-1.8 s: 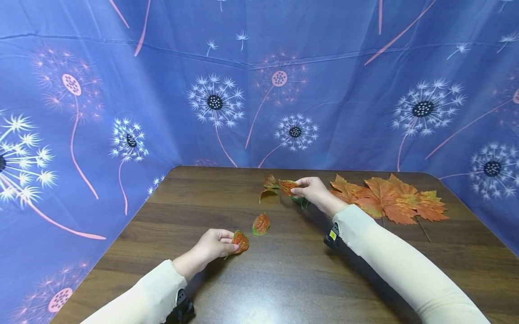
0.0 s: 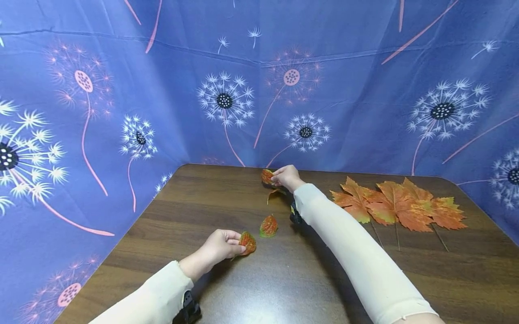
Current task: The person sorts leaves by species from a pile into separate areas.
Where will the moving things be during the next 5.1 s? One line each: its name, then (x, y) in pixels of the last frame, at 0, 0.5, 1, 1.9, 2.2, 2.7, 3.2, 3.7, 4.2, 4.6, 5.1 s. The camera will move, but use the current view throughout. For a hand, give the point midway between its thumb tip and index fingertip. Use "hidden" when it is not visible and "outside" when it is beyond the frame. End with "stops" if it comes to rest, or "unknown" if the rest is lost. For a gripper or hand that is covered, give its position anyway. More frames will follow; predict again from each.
small orange leaf with green edge: (248, 243) (248, 242) (248, 242) (247, 242) (248, 243) (247, 244) (247, 243) (247, 242) (249, 241) (250, 239) (248, 225)
small orange leaf with green tip: (269, 226) (269, 226) (269, 226) (269, 226) (269, 226) (269, 226) (269, 226) (269, 233) (273, 238) (275, 233) (271, 220)
left hand: (250, 250) (250, 250) (251, 249) (250, 249) (250, 250) (250, 250) (250, 250) (249, 249) (250, 249) (250, 245) (249, 231)
right hand: (276, 178) (273, 184) (275, 178) (274, 179) (273, 187) (272, 197) (271, 217) (276, 230) (283, 238) (284, 235) (280, 223)

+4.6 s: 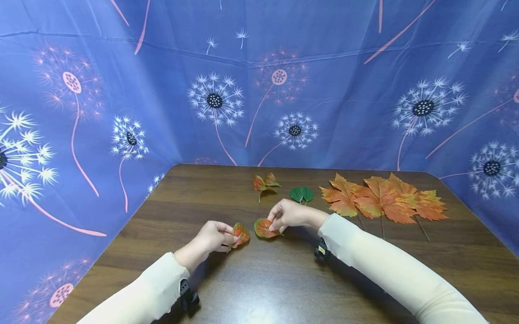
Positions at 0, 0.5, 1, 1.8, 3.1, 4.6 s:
small orange leaf with green edge: (241, 235) (239, 222) (236, 209) (237, 194) (244, 189) (246, 189)
small orange leaf with green tip: (265, 229) (262, 216) (262, 208) (261, 201) (260, 199) (257, 199)
left hand: (241, 241) (240, 228) (237, 213) (239, 199) (245, 191) (247, 193)
right hand: (274, 231) (270, 219) (271, 211) (268, 202) (265, 198) (261, 197)

